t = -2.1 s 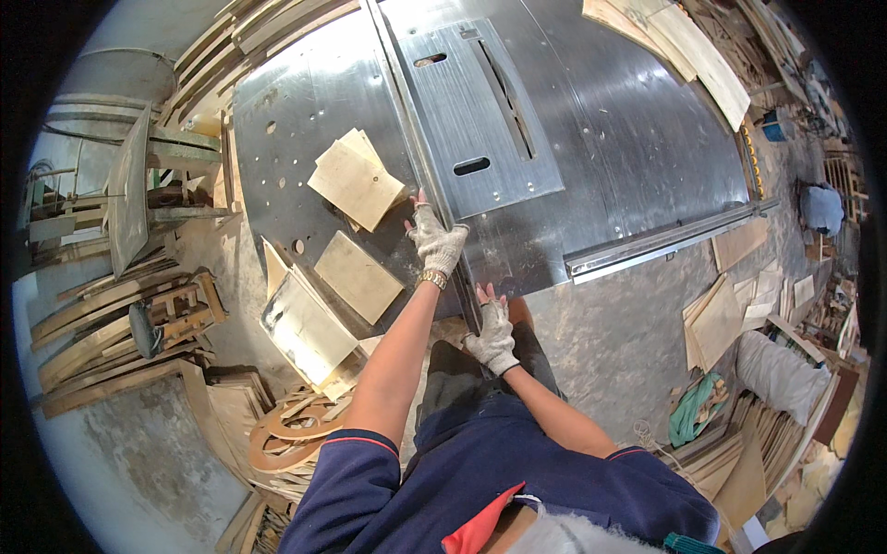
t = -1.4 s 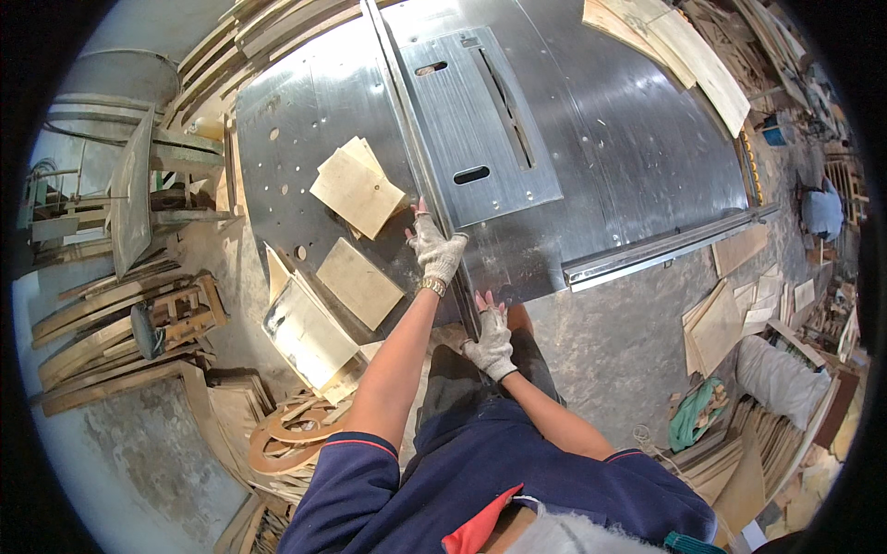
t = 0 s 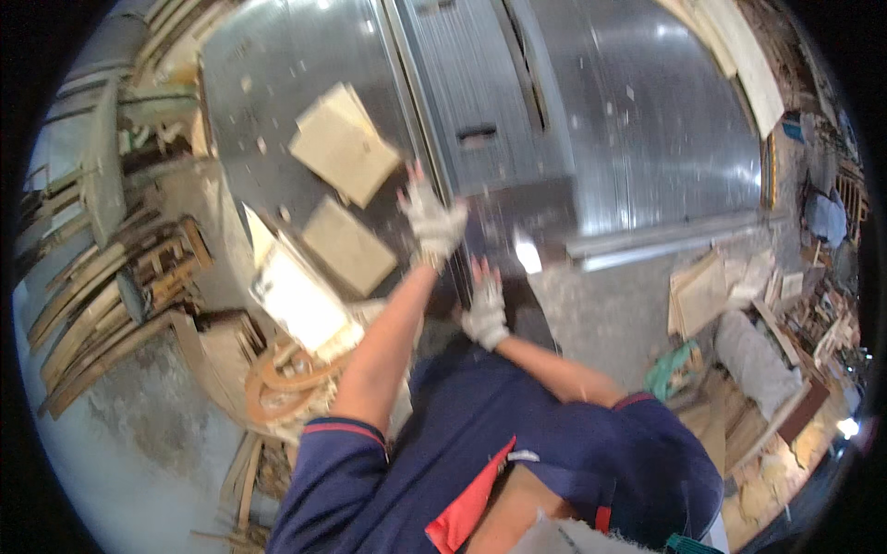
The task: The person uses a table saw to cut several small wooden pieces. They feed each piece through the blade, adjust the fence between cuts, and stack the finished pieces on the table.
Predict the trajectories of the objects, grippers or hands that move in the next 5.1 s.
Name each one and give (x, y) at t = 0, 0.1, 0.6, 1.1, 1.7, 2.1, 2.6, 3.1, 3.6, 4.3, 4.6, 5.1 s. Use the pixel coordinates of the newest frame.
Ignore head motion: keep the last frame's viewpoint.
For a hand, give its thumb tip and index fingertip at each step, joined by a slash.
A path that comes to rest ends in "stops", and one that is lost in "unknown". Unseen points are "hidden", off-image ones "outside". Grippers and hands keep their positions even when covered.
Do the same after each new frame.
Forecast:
long metal saw fence: (427, 145) (428, 155) (432, 187) (430, 185) (444, 163) (445, 115) (418, 114) (378, 133) (391, 133) (421, 143) stops
large pale plywood sheet: (748, 62) (748, 62) (748, 62) (748, 62) (748, 62) (748, 62) (748, 62) (748, 62) (748, 62) (759, 68) (747, 116) (722, 192)
left hand: (463, 201)/(415, 161) (459, 196)/(413, 161) (457, 182)/(411, 149) (456, 182)/(409, 148) (465, 175)/(416, 143) (473, 176)/(423, 146) (467, 237)/(417, 217) (459, 256)/(412, 262) (489, 288)/(442, 300) (501, 294)/(458, 301) (533, 267)/(498, 262) (634, 292)/(633, 283)
right hand: (454, 308)/(474, 261) (456, 300)/(475, 261) (484, 283)/(469, 288) (469, 263)/(453, 268) (494, 255)/(479, 258) (505, 261)/(505, 261) (640, 220)/(632, 217) (716, 163)/(709, 160) (743, 131)/(737, 132) (738, 93)/(734, 97) (731, 161)/(725, 170) (678, 266)/(674, 277)

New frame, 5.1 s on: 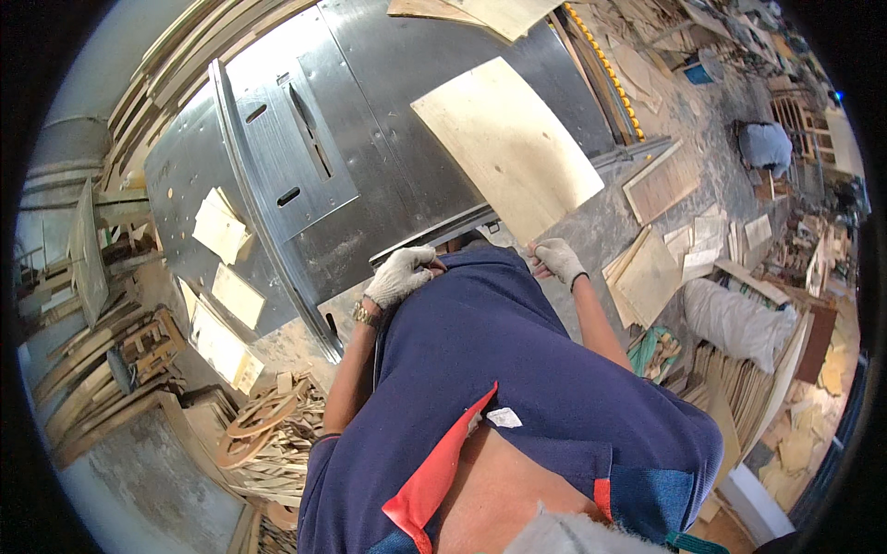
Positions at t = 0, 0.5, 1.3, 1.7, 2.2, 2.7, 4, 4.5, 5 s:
left hand: (435, 275)/(438, 269) (397, 308)/(406, 301) (448, 315)/(458, 306) (422, 318)/(431, 301) (379, 372)/(378, 361) (393, 356)/(390, 344) (484, 277)/(486, 265) (471, 278)/(478, 270) (476, 299)/(481, 292)
right hand: (528, 243)/(532, 256) (496, 301)/(498, 295) (482, 325)/(483, 318) (469, 320)/(471, 311) (467, 310)/(461, 302) (495, 276)/(487, 267) (521, 285)/(510, 277) (510, 287)/(507, 281) (513, 354)/(516, 338)

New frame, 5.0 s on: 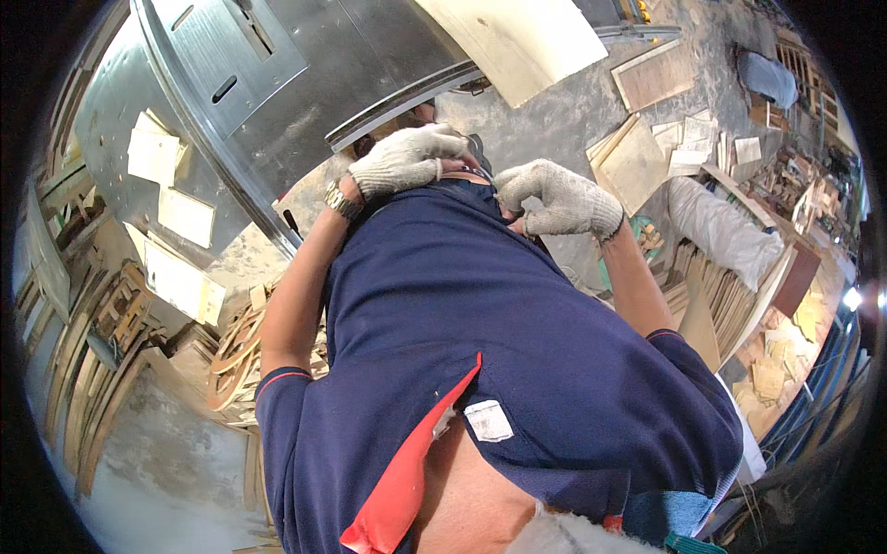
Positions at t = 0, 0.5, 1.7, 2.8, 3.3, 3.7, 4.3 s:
left hand: (464, 169)/(469, 161) (470, 162)/(470, 157) (330, 245)/(338, 235) (399, 299)/(407, 305) (398, 300)/(405, 306) (401, 300)/(406, 305) (404, 307)/(409, 311)
right hand: (516, 237)/(519, 217) (508, 233)/(515, 211) (475, 143)/(480, 139) (592, 144)/(582, 153) (604, 146)/(590, 154) (611, 145)/(594, 154) (597, 142)/(578, 150)

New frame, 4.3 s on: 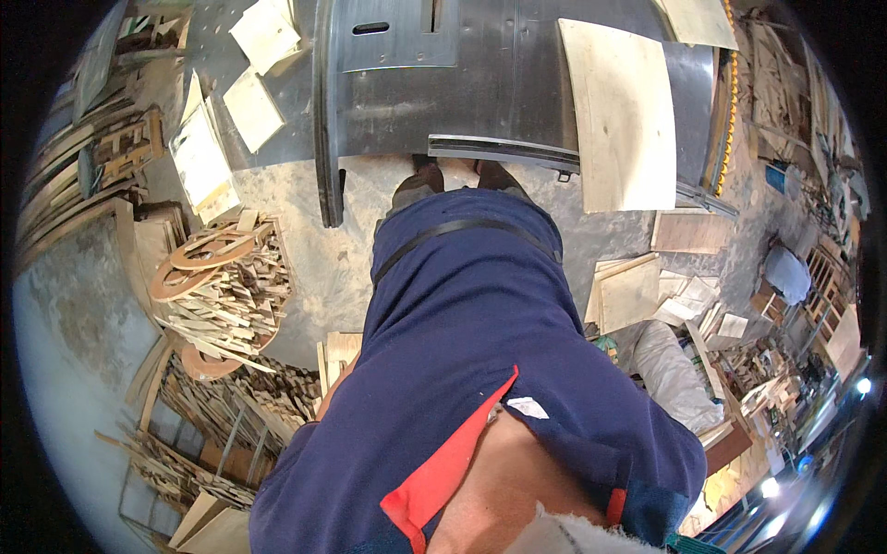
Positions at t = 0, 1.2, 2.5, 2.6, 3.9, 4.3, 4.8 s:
large pale plywood sheet: (619, 114) (513, 136) (455, 100) (454, 96) (448, 94) (447, 115) (445, 85)
left hand: (385, 312)/(387, 317) (408, 121)/(392, 111) (347, 155)/(351, 148) (346, 151)/(350, 148) (372, 152)/(370, 125) (369, 173)/(370, 147) (374, 158)/(361, 119)
right hand: (620, 266)/(601, 264) (581, 211)/(577, 210) (538, 172)/(570, 140) (538, 166)/(572, 134) (516, 177)/(553, 148) (521, 189)/(553, 159) (517, 158)/(554, 124)

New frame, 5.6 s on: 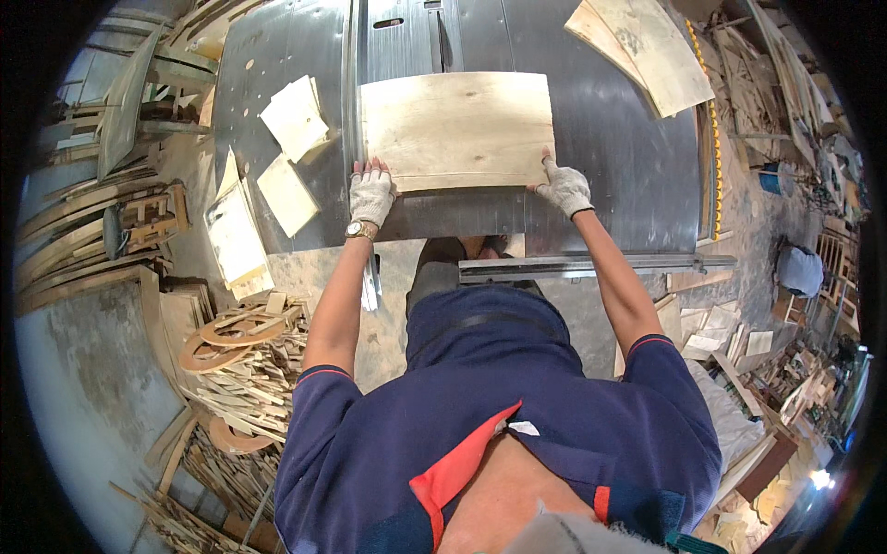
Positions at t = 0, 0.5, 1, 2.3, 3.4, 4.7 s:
large pale plywood sheet: (457, 130) (456, 108) (452, 71) (481, 27) (535, 70) (659, 98)
cut plywood panel with dark marks: hidden hidden hidden (397, 33) outside (479, 198)
right hand: (529, 189)/(547, 147) (529, 167)/(545, 129) (524, 124)/(538, 89) (515, 71)/(528, 43) (558, 125)/(563, 133) (469, 267)/(559, 202)

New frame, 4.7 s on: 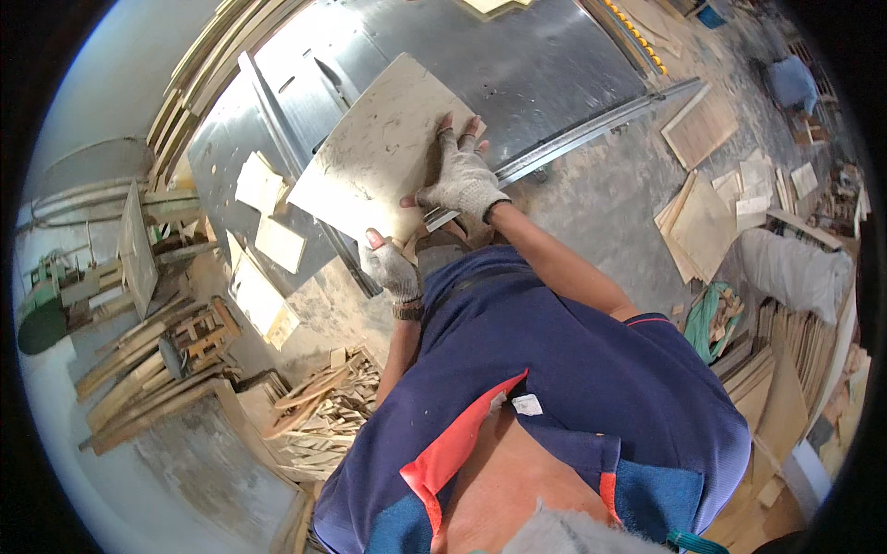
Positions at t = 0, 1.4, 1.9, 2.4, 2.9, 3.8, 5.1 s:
long metal saw fence: (292, 159) (292, 159) (292, 159) (292, 159) (292, 159) (298, 169) (318, 160)
cut plywood panel with dark marks: (381, 150) (465, 125) (455, 123) (471, 120) (477, 116) (443, 130) (440, 132)
small rectangular plywood piece: (259, 186) (268, 187) (384, 151) (416, 143) (420, 136) (485, 94) (476, 103)
left hand: (365, 232)/(383, 230) (281, 206)/(284, 202) (388, 197)/(391, 195) (423, 194)/(411, 171) (428, 184)/(421, 168) (366, 225)/(343, 221) (341, 183)/(309, 171)
right hand: (406, 206)/(454, 115) (538, 111)/(540, 106) (476, 144)/(483, 125) (458, 178)/(439, 142) (463, 172)/(450, 145) (474, 146)/(487, 111) (378, 247)/(377, 256)

